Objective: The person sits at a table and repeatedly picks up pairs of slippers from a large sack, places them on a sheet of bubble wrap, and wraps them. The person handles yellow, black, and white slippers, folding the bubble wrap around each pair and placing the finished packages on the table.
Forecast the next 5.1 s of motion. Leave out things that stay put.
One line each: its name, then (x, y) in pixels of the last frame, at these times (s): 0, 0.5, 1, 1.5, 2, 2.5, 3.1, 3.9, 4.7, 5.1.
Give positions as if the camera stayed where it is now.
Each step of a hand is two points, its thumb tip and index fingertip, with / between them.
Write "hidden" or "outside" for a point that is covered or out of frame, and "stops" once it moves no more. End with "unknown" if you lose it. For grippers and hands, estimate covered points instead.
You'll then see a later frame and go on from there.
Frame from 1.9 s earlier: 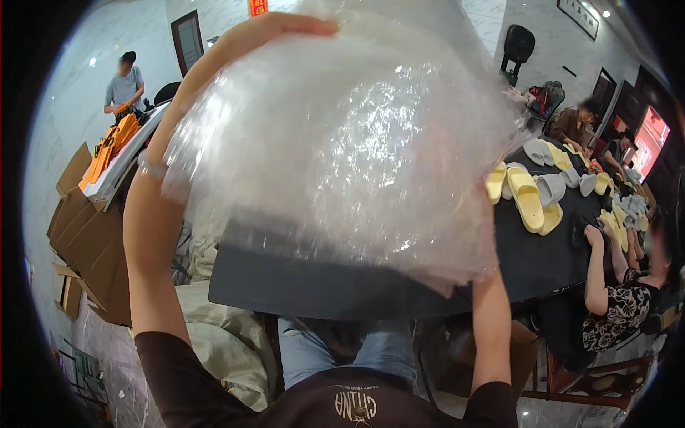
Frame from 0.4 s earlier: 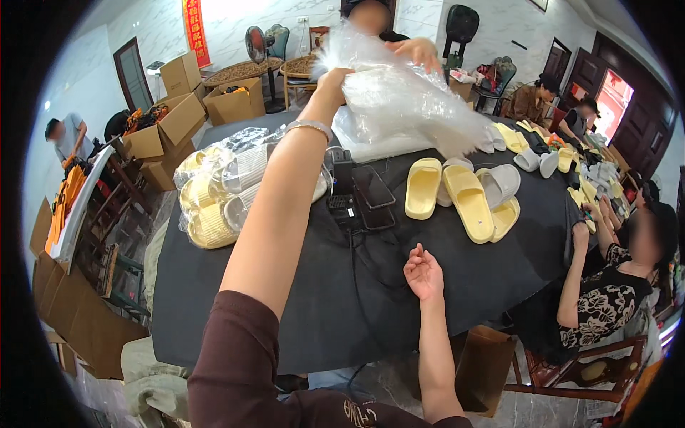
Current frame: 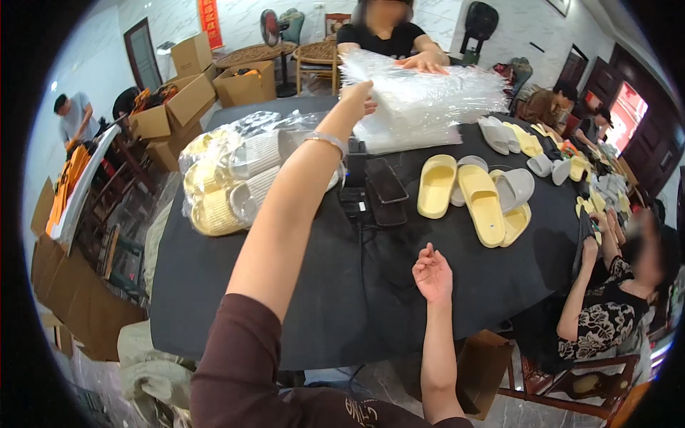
stack of clear plastic bags: (420, 94) (375, 124) stops
pair of light grey slippers: hidden hidden outside outside outside (118, 404) (202, 311) (244, 308) (258, 301) (259, 297)
clear plastic bag: hidden hidden outside outside outside (110, 402) (214, 312) (250, 312) (260, 304) (261, 299)
left hand: (373, 83)/(370, 87) (284, 366)/(296, 361) (194, 405)/(192, 400) (199, 419)/(201, 418) outside outside (187, 326)/(190, 313) (191, 256)/(193, 265) (190, 244)/(194, 255) (185, 242)/(192, 253)
right hand: (437, 252)/(432, 246) (440, 247)/(431, 241) (394, 335)/(381, 322) (382, 364)/(376, 343) (411, 347)/(409, 326) (392, 329)/(386, 314) (366, 341)/(359, 327) (267, 257)/(292, 252) (314, 241)/(309, 233) (312, 246)/(299, 248)

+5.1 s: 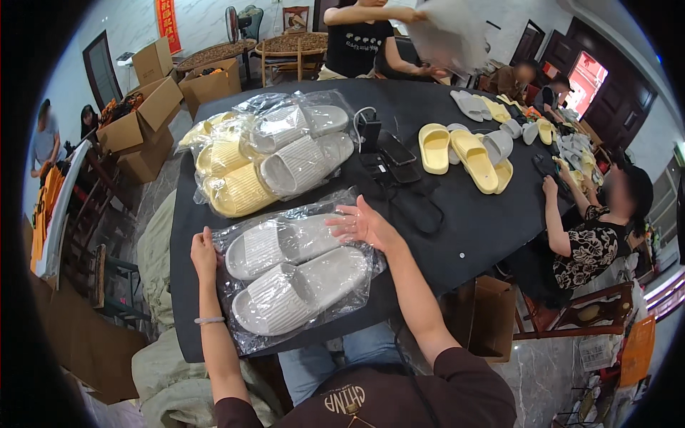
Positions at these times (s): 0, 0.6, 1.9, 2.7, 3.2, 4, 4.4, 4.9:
right hand: (362, 197)/(337, 208) (366, 279)/(366, 271) (415, 286)/(409, 276) (543, 305)/(544, 307) (544, 310)/(545, 312) (545, 312)/(550, 316) (525, 291)/(522, 292) (443, 249)/(441, 243)

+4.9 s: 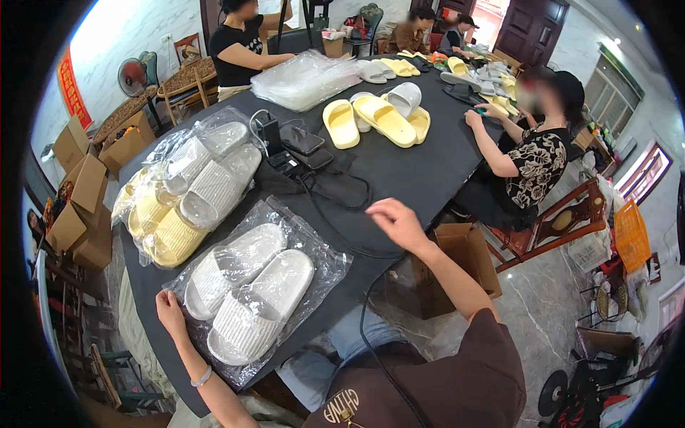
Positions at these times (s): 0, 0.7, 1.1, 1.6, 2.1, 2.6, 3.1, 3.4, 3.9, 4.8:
pair of light grey slippers: (248, 291) (248, 291) (245, 290) (289, 257) (332, 126) (221, 342) (278, 271) (280, 269) (257, 287) (277, 268)
clear plastic bag: (257, 291) (257, 291) (256, 287) (255, 290) (253, 309) stops
left hand: (169, 290)/(168, 291) (185, 285)/(184, 275) (187, 285)/(186, 275) (200, 284)/(186, 271) (193, 304)/(176, 291) (234, 349)/(223, 340) (227, 330)/(205, 318) (210, 296)/(190, 281) (206, 298)/(186, 282) (201, 296)/(184, 284)
right hand: (377, 217)/(373, 212) (305, 285)/(279, 270) (268, 295)/(235, 271) (286, 256)/(285, 248) (362, 115)/(350, 110) (208, 338)/(214, 330) (274, 264)/(282, 255) (274, 258)/(284, 248) (248, 281)/(255, 272) (271, 259)/(278, 249)

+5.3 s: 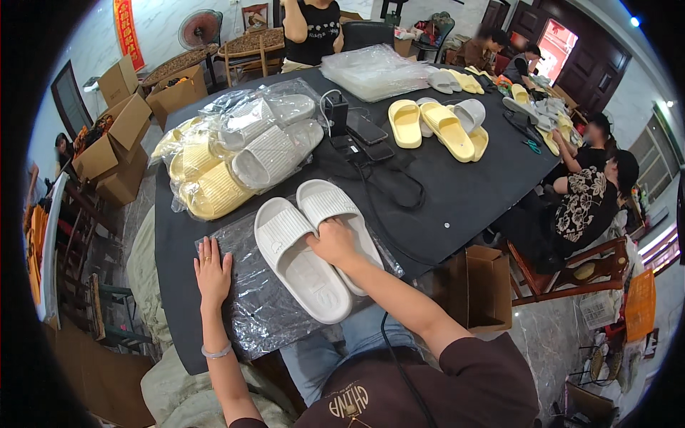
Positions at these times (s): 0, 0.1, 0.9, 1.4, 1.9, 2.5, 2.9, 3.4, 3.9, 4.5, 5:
pair of light grey slippers: (316, 246) (316, 246) (318, 247) (319, 219) (256, 235) (315, 237) (470, 107) (517, 176) stops
right hand: (310, 236)/(320, 230) (309, 236)/(319, 229) (313, 239)/(326, 231) (330, 218)/(330, 197) (281, 224)/(267, 208) (328, 228)/(324, 211) (465, 94)/(473, 98) (262, 187)/(260, 189) (253, 246)/(252, 245) (255, 245)/(256, 245) unknown

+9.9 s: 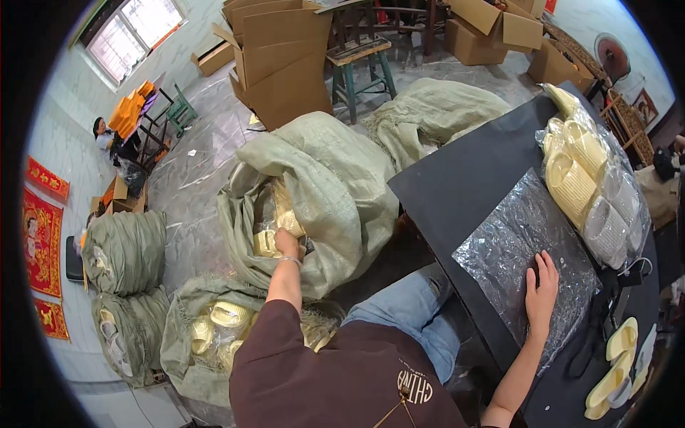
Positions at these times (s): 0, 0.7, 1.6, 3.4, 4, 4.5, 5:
pair of yellow slippers: (278, 233) (299, 227) (284, 238) (553, 275) (547, 269) (586, 339) (623, 400)
clear plastic bag: (278, 231) (307, 227) (298, 234) (546, 275) (541, 268) (535, 272) (537, 275)
left hand: (286, 230)/(282, 230) (338, 252)/(335, 231) (270, 237)/(273, 231) (486, 276)/(500, 246) unknown

